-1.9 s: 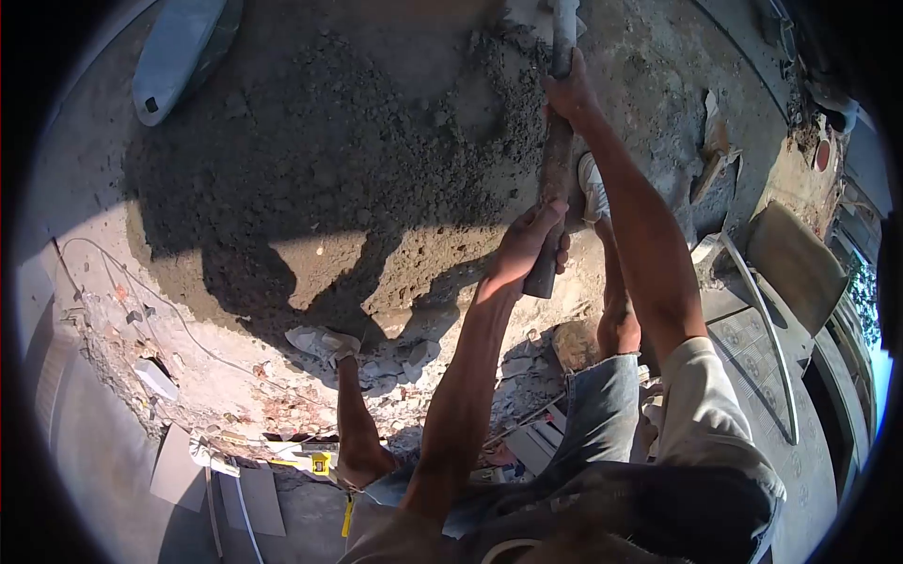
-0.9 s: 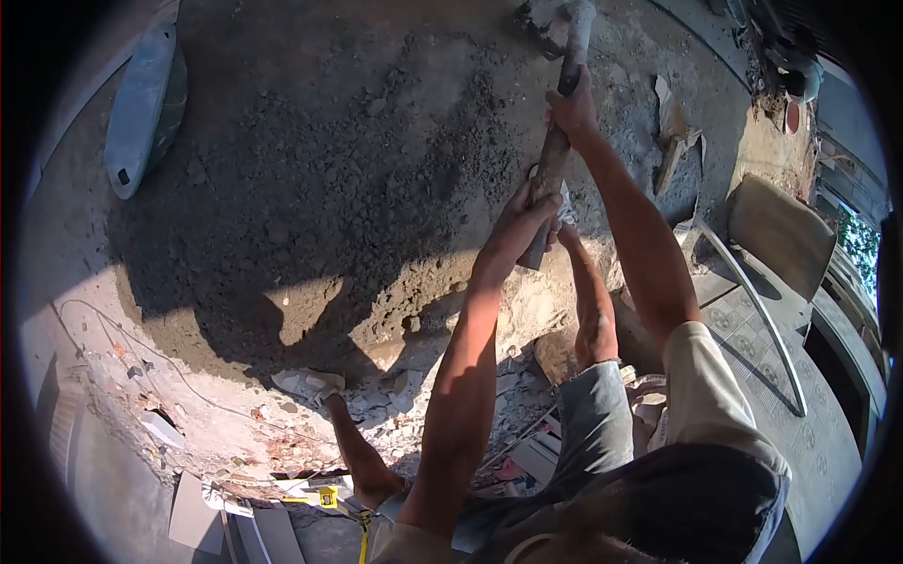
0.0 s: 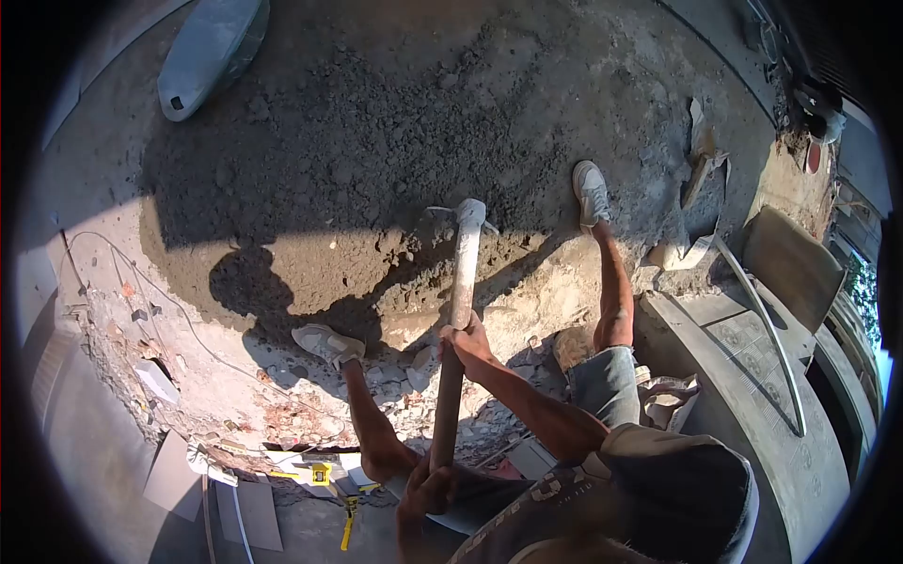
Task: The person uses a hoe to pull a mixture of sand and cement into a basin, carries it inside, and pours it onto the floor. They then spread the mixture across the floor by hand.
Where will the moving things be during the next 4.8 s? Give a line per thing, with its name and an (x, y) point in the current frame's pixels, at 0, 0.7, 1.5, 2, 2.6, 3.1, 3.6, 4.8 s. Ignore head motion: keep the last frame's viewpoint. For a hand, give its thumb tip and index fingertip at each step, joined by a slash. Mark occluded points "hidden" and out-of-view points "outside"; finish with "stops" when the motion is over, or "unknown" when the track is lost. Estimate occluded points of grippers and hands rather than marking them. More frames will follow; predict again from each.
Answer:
long-handled hoe: (460, 310) (500, 112) (495, 279) (587, 101) (440, 308) (611, 202) (525, 274) (521, 303)
left hand: (445, 468)/(449, 460) (493, 194)/(497, 205) (479, 450)/(484, 444) (591, 145)/(595, 163) (404, 460)/(410, 452) (578, 312)/(573, 306) (496, 365)/(487, 361) (477, 381)/(462, 361)
right hand: (441, 326)/(449, 311) (496, 116)/(525, 71) (473, 292)/(487, 274) (568, 91)/(592, 61) (428, 274)/(435, 273) (601, 181)/(607, 182) (508, 263)/(536, 252) (514, 293)/(518, 288)

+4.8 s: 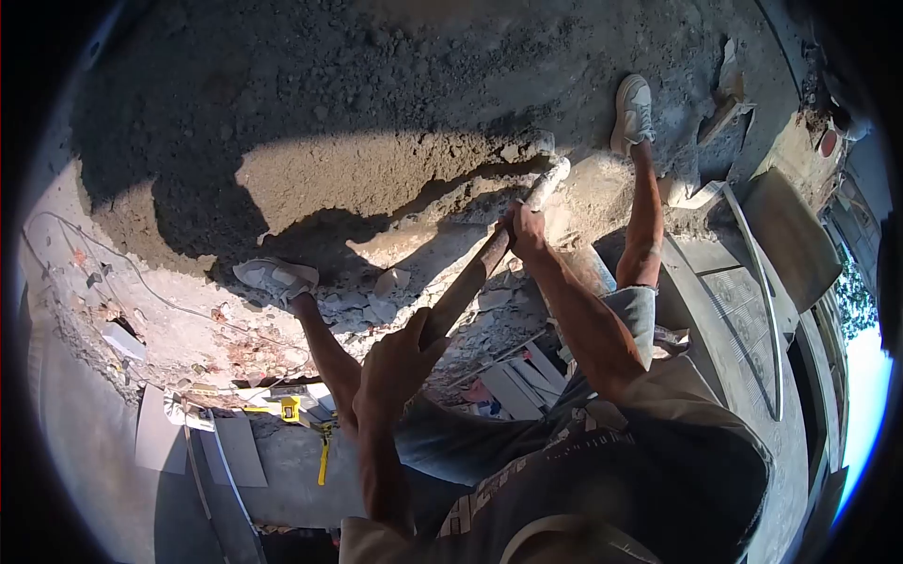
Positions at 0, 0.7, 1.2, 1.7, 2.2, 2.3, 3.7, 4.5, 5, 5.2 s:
long-handled hoe: (505, 233) (436, 252) (476, 143) (298, 382) (706, 108) (728, 116) hidden hidden hidden hidden
left hand: (440, 346)/(421, 315) (313, 474)/(292, 437) (387, 300)/(359, 259) (321, 533)/(301, 515) (660, 482)/(658, 436) (521, 488)/(494, 458) (555, 473)/(550, 451) unknown
right hand: (495, 215)/(501, 208) (414, 249)/(421, 232) (477, 99)/(479, 110) (281, 379)/(286, 356) (690, 172)/(694, 146) (740, 210)/(737, 168) unknown

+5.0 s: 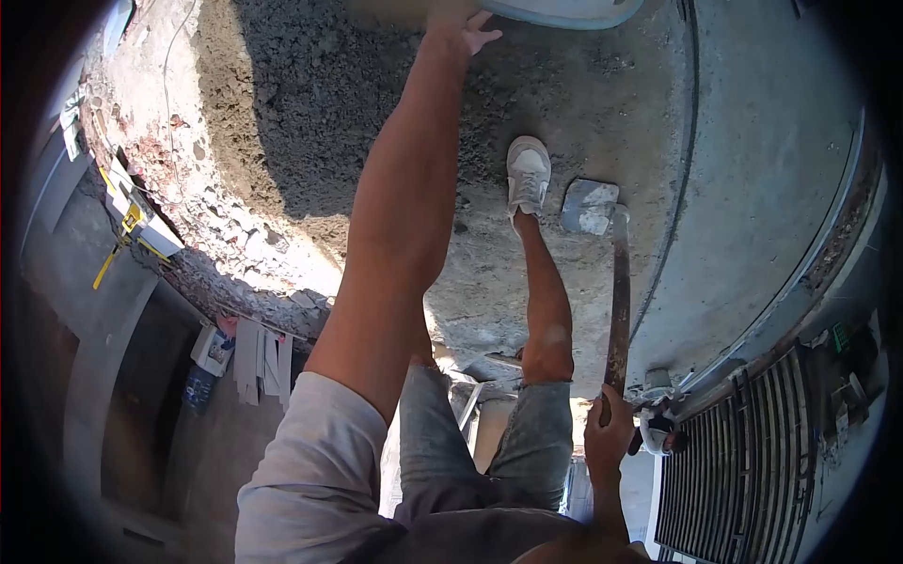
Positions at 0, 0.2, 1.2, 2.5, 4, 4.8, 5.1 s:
long-handled hoe: (621, 275) (613, 283) (542, 323) (547, 329) (314, 279) (308, 272) (355, 301)
pale blue plastic scoop basin: (557, 8) (527, 17) (427, 313) (427, 269) stops
left hand: outside (442, 30)/(451, 41) (443, 358)/(447, 351) (434, 417)/(450, 393) (381, 368)/(389, 362) (346, 358)/(354, 338) (386, 394)/(390, 381)
right hand: (599, 402)/(607, 387) (597, 401)/(605, 387) (582, 396)/(595, 381) (547, 351)/(548, 350) (312, 275)/(317, 262) (306, 236)/(310, 238) (357, 289)/(365, 283)

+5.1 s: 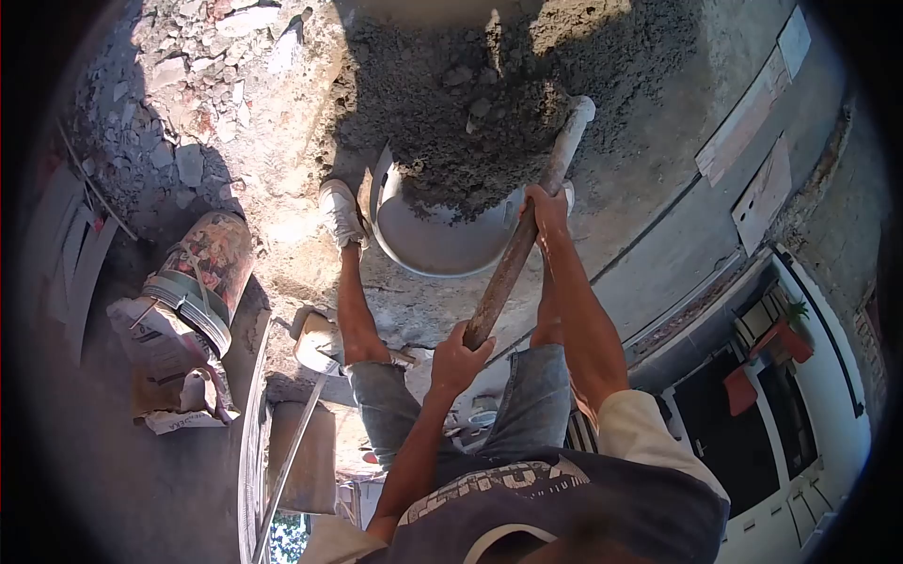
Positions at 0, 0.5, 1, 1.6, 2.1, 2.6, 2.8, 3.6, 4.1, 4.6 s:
long-handled hoe: (540, 200) (615, 190) (531, 159) (489, 287) (524, 149) (488, 282) (535, 289) (655, 378) (640, 372) (642, 368)
left hand: (494, 342)/(471, 328) (518, 343)/(501, 323) (499, 286)/(481, 278) (474, 416)/(459, 413) (506, 303)/(492, 302) (475, 423)/(464, 422) (463, 457)/(442, 437) outside outside (761, 539)/(787, 526)
right hand: (528, 188)/(536, 189) (589, 189)/(603, 187) (524, 131)/(531, 134) (474, 289)/(487, 282) (507, 131)/(525, 123) (470, 283)/(487, 268) (502, 302)/(529, 282) (701, 368)/(698, 367) (647, 362)/(644, 359) (654, 364)/(650, 363)

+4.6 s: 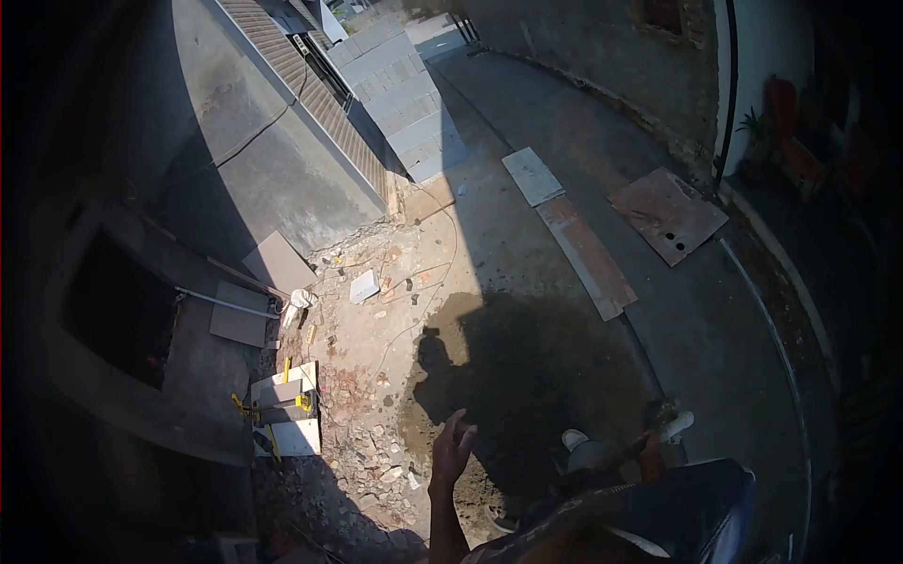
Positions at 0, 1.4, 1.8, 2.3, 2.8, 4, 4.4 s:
long-handled hoe: (642, 444) (712, 419) (710, 412) (691, 440) (646, 460) (513, 451) (502, 479)
left hand: (474, 432)/(462, 413) (609, 504)/(594, 498) (613, 506)/(599, 505) (592, 557)/(583, 559) (589, 489)/(588, 486) (491, 476)/(491, 474) (479, 524)/(481, 524)
right hand: (645, 432)/(643, 435) (716, 410)/(718, 409) (714, 396)/(714, 400) (694, 416)/(695, 418) (642, 431)/(643, 434) (515, 450)/(531, 435) (502, 470)/(512, 469)

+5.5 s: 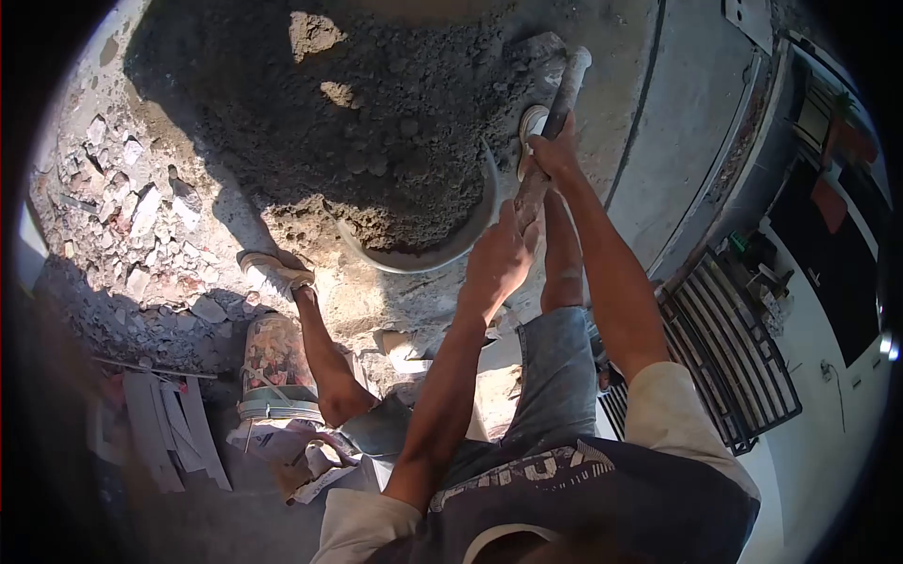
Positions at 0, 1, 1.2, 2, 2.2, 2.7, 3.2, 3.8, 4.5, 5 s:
long-handled hoe: (550, 130) (493, 162) (509, 159) outside hidden outside stops
pale blue plastic scoop basin: (419, 209) (419, 209) (419, 209) (419, 209) (419, 209) (419, 209) (419, 209) (419, 209) (418, 202) (440, 242)
left hand: (536, 230)/(510, 214) (497, 283)/(480, 262) (523, 295)/(498, 271) (509, 287)/(453, 221) (435, 9)/(407, 5) (355, 171)/(348, 137) (326, 449)/(324, 434) (320, 235)/(328, 234) (327, 211)/(353, 220) (367, 299)/(395, 304)
right hand: (531, 145)/(572, 121) (479, 149)/(509, 115) (491, 147)/(517, 110) (476, 26)/outside unknown

